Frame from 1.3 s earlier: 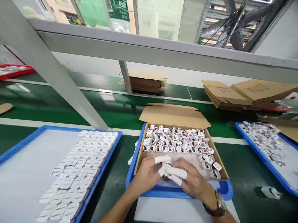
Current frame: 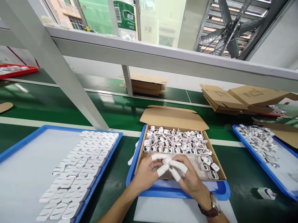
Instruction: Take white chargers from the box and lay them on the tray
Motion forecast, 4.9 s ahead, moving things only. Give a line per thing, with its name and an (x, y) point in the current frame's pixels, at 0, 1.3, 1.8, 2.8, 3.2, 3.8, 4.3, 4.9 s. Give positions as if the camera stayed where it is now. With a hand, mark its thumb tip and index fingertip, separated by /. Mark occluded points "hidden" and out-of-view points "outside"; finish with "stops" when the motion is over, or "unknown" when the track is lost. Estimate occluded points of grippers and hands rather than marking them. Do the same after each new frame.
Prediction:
white charger: (168, 163) (171, 165) (171, 163) (170, 162) (170, 162) (173, 158) (171, 159) (170, 161)
right hand: (174, 171)/(170, 162) (175, 168)/(170, 159) (174, 168)/(172, 155) (172, 169)/(171, 153) (173, 169)/(172, 155) (176, 161)/(176, 147) (177, 162)/(175, 152) (174, 164)/(172, 153)

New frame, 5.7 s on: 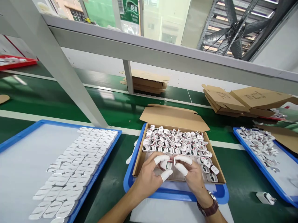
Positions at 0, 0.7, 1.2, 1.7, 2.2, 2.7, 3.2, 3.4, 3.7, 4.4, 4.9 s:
left hand: (168, 170)/(171, 161) (164, 164)/(170, 156) (167, 165)/(165, 153) (165, 167)/(170, 160) (165, 166)/(168, 158) (170, 171)/(171, 159) (168, 171)/(172, 157) (167, 167)/(172, 158) (167, 168)/(175, 161) (166, 169)/(176, 163) (167, 168)/(173, 163)
right hand: (176, 165)/(174, 159) (172, 169)/(171, 161) (177, 169)/(177, 161) (172, 172)/(170, 164) (171, 174)/(166, 169) (178, 170)/(177, 160) (174, 170)/(172, 164) (173, 172)/(171, 165) (171, 170)/(171, 157) (172, 172)/(171, 160) (172, 172)/(170, 159)

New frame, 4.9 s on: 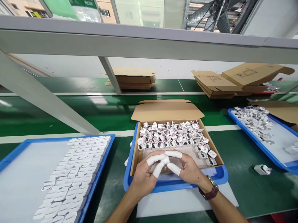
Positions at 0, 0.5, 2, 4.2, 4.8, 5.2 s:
white charger: (165, 160) (165, 157) outside hidden (36, 200) (36, 200)
white charger: (203, 154) (203, 154) hidden (205, 154) (166, 160) (164, 158)
left hand: (161, 163)/(166, 157) (162, 161)/(162, 157) outside (165, 168)/(171, 168) (171, 166)/(169, 151) (168, 164)/(166, 150)
right hand: (169, 165)/(164, 153) (168, 162)/(166, 149) (170, 163)/(168, 156) (209, 151)/(206, 156) (171, 164)/(166, 156) (170, 162)/(165, 159)

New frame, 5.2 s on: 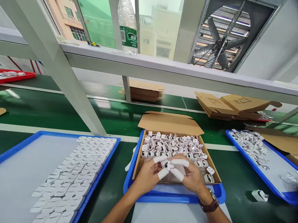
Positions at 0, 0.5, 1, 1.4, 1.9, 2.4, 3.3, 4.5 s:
white charger: (168, 165) (169, 165) (169, 165) (169, 165) (169, 164) (169, 165) (168, 164) outside
left hand: (171, 172)/(169, 159) (170, 169)/(169, 162) (167, 169)/(172, 162) (166, 169)/(173, 164) (167, 169)/(174, 163) (167, 169)/(169, 160) (168, 171)/(167, 164) (14, 219)/(1, 214)
right hand: (172, 170)/(170, 165) (175, 171)/(171, 163) (173, 171)/(170, 158) (173, 170)/(169, 160) (172, 170)/(169, 160) (172, 171)/(169, 161) (175, 163)/(170, 156) (174, 176)/(170, 167)

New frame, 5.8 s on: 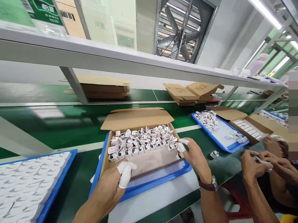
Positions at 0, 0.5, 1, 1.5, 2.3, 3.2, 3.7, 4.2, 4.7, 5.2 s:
white charger: (180, 155) (179, 152) (136, 163) (131, 161) (132, 162) stops
right hand: (181, 148)/(176, 143) (184, 150)/(178, 150) (141, 157)/(137, 157) (140, 165)/(137, 159) (140, 166)/(131, 159) (139, 165)/(134, 157) (139, 167)/(135, 158) (139, 167)/(135, 158) (138, 163)/(136, 153) (139, 161)/(137, 154)

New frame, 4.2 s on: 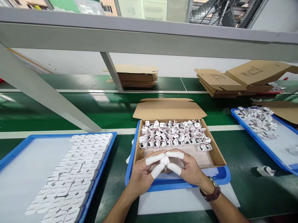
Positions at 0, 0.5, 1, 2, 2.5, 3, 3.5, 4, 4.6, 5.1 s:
white charger: (165, 160) (166, 159) (164, 158) outside outside hidden hidden hidden hidden hidden
white charger: (208, 147) (208, 147) (208, 147) hidden hidden hidden (210, 147) (197, 147) (162, 154) (163, 160)
left hand: (162, 165)/(168, 155) (164, 165)/(168, 152) (164, 164)/(163, 149) outside outside unknown
right hand: (170, 166)/(166, 156) (169, 162)/(166, 149) (170, 160)/(166, 150) unknown

